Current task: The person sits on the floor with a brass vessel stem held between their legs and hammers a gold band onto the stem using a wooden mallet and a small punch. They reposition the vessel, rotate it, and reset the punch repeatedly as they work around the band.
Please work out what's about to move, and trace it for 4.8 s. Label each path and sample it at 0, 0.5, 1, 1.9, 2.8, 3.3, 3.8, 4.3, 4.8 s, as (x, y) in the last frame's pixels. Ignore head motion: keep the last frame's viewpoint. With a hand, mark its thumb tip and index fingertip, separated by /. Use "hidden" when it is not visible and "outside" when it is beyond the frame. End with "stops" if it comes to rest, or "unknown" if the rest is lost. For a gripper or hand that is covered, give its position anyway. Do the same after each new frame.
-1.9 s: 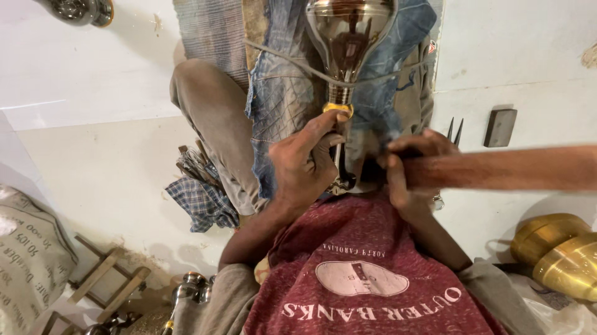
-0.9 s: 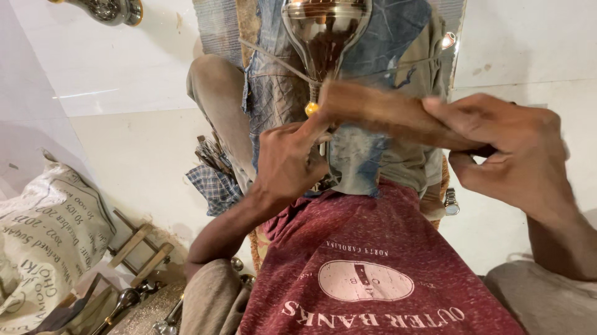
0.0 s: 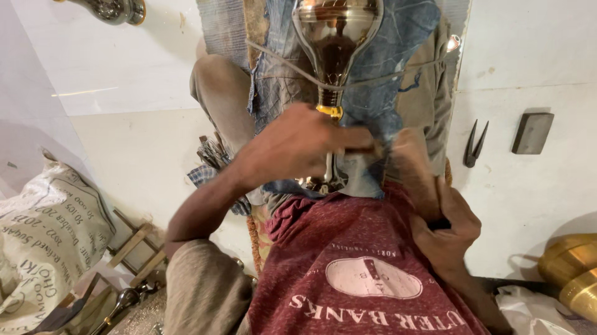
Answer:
wooden mallet stick: (420, 177) (420, 132) (422, 110) (396, 119) (448, 162) (446, 181) (449, 131) (440, 72) (362, 90)
small metal punch: (362, 149) (348, 125) (339, 121) hidden (367, 139) (362, 145) (364, 126) (346, 120) (320, 129)
left hand: (334, 145)/(365, 146) (314, 141)/(346, 113) (315, 133)/(338, 105) (326, 151)/(330, 136) (329, 155)/(365, 130) (341, 141)/(368, 140) (336, 141)/(363, 116) (327, 137)/(340, 110) (318, 141)/(319, 129)
right hand: (420, 212)/(440, 179) (429, 181)/(443, 137) (476, 159)/(448, 93) (474, 142)/(405, 93) (451, 200)/(466, 154) (444, 212)/(468, 179) (455, 183)/(472, 135) (476, 150)/(459, 52) (454, 94)/(357, 58)

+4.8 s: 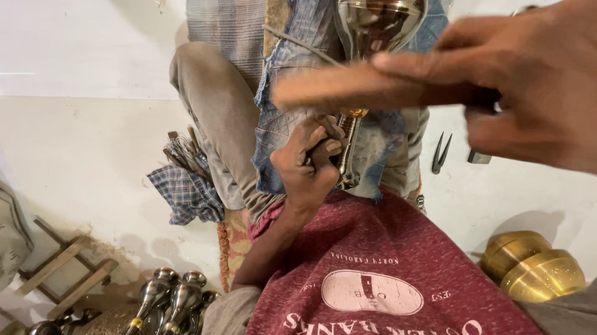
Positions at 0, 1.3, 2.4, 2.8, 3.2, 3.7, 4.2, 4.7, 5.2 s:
wooden mallet stick: (387, 88) (439, 180) (438, 70) (403, 68) (424, 108) (481, 108) (465, 78) (448, 130) (488, 108)
small metal punch: (330, 127) (380, 160) (354, 121) (336, 131) (352, 131) (358, 140) (346, 107) (385, 129) (378, 114)
left hand: (325, 139)/(331, 127) (342, 149)/(381, 152) (337, 143)/(350, 115) (327, 141)/(328, 114) (334, 146)/(352, 131) (335, 143)/(364, 128) (355, 117)/(356, 89) (346, 126)/(390, 115) (357, 121)/(383, 107)
right hand: (473, 98)/(390, 57) (445, 208)/(460, 178) (489, 141)/(455, 86) (482, 108)/(430, 52) (493, 152)/(446, 99) (524, 172)/(470, 122) (431, 140)/(446, 96) (428, 173)/(456, 128) (497, 166)/(504, 106)

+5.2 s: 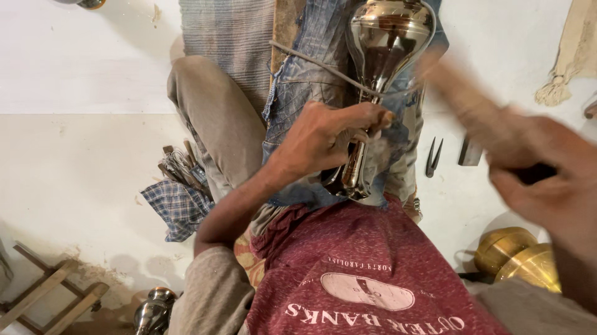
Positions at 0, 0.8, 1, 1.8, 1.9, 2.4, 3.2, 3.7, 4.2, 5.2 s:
wooden mallet stick: (480, 116) (413, 74) (467, 83) (441, 173) (467, 182) (466, 206) (454, 83) (408, 76) (445, 129) (453, 189)
small metal punch: (379, 124) (376, 120) (381, 124) (396, 146) (393, 151) (385, 158) (352, 119) (350, 121) (365, 129) (379, 160)
left hand: (358, 131)/(385, 118) (351, 136)/(377, 110) (345, 142)/(383, 112) (368, 142)/(405, 137) (361, 139)/(406, 137) (355, 139)/(396, 148) (334, 129)/(347, 102) (340, 128)/(352, 112) (341, 142)/(370, 124) (358, 142)/(382, 156)
right hand: (491, 169)/(495, 114) (445, 127)/(430, 62) (458, 144)/(474, 106) (438, 207)/(459, 173) (435, 212)/(455, 186) (453, 221)/(473, 202) (498, 136)/(470, 62) (497, 111)/(443, 60) (477, 165)/(472, 112) (475, 209)/(486, 188)

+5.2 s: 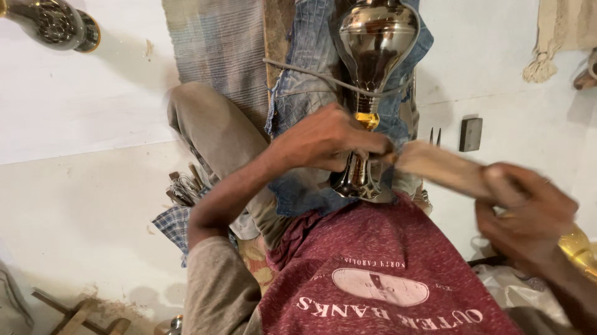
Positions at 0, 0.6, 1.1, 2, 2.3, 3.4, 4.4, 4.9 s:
wooden mallet stick: (459, 175) (424, 89) (437, 126) (560, 183) (476, 113) (455, 149) (384, 205) (406, 192)
small metal punch: (382, 156) (355, 126) (360, 137) (369, 156) (359, 137) (367, 149) (333, 108) (359, 113)
left hand: (359, 142)/(384, 152) (343, 136)/(358, 124) (345, 151)/(374, 132) (356, 153)/(380, 157) (338, 154)/(358, 130) (344, 154)/(371, 135) (340, 127)/(336, 103) (354, 125)/(359, 97)
right hand: (483, 192)/(491, 169) (506, 112)/(453, 75) (480, 154)/(461, 102) (513, 198)/(517, 171) (513, 156)/(492, 117) (506, 182)/(487, 136) (408, 226)/(385, 185) (380, 196)/(383, 188)

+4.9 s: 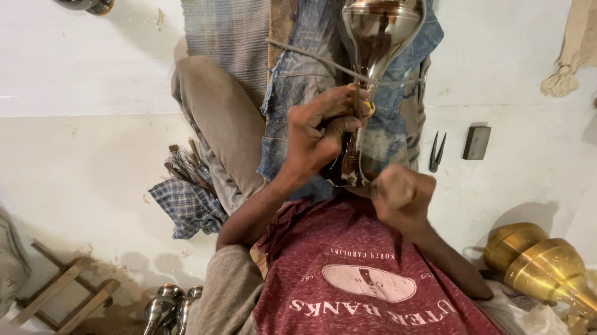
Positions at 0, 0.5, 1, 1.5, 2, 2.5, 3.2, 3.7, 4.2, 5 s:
wooden mallet stick: (398, 189) (421, 123) (491, 81) (461, 156) (457, 163) (474, 163) (434, 58) (409, 61) (449, 77) (493, 143)
small metal punch: (358, 102) (364, 110) (372, 113) (385, 129) (389, 129) (388, 130) (356, 104) (342, 108) (363, 116) (390, 127)
left hand: (352, 115)/(359, 87) (350, 116)/(368, 95) (348, 128)/(372, 102) (359, 131)/(384, 118) (353, 135)/(393, 118) (351, 126)/(389, 121) (336, 121)/(353, 91) (348, 121)/(350, 99) (350, 126)/(363, 104) (357, 131)/(394, 121)
right hand: (372, 190)/(375, 182) (399, 161)/(402, 143) (484, 141)/(485, 91) (482, 194)/(495, 147) (456, 199)/(476, 163) (482, 195)/(494, 158) (479, 115)/(450, 36) (493, 77)/(430, 30) (490, 135)/(465, 62) (476, 178)/(495, 137)

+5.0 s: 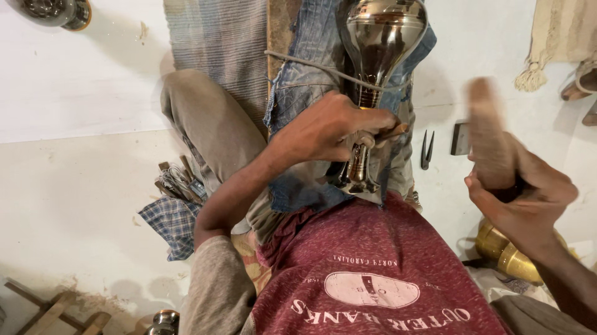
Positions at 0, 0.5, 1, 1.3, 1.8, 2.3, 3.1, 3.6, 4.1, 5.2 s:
wooden mallet stick: (491, 141) (478, 134) (427, 101) (385, 216) (357, 216) (428, 136) (411, 103) (391, 94) (435, 61) (433, 157)
small metal punch: (391, 132) (368, 131) (336, 101) (297, 134) (315, 125) (357, 126) (346, 138) (346, 136) (353, 133) (371, 154)
left hand: (357, 137)/(395, 126) (349, 140)/(369, 126) (332, 106)/(334, 87) (312, 142)/(299, 120) (327, 132)/(315, 113) (345, 142)/(355, 111) (334, 146)/(348, 124) (342, 141)/(344, 123) (337, 158)/(349, 123) (328, 165)/(373, 143)
right hand: (476, 176)/(493, 136) (488, 179)/(489, 136) (484, 137)/(468, 94) (373, 206)/(378, 185) (350, 193)/(352, 190) (402, 155)/(409, 149) (463, 106)/(425, 81) (460, 108)/(404, 81) (465, 114)/(433, 69) (433, 189)/(440, 161)

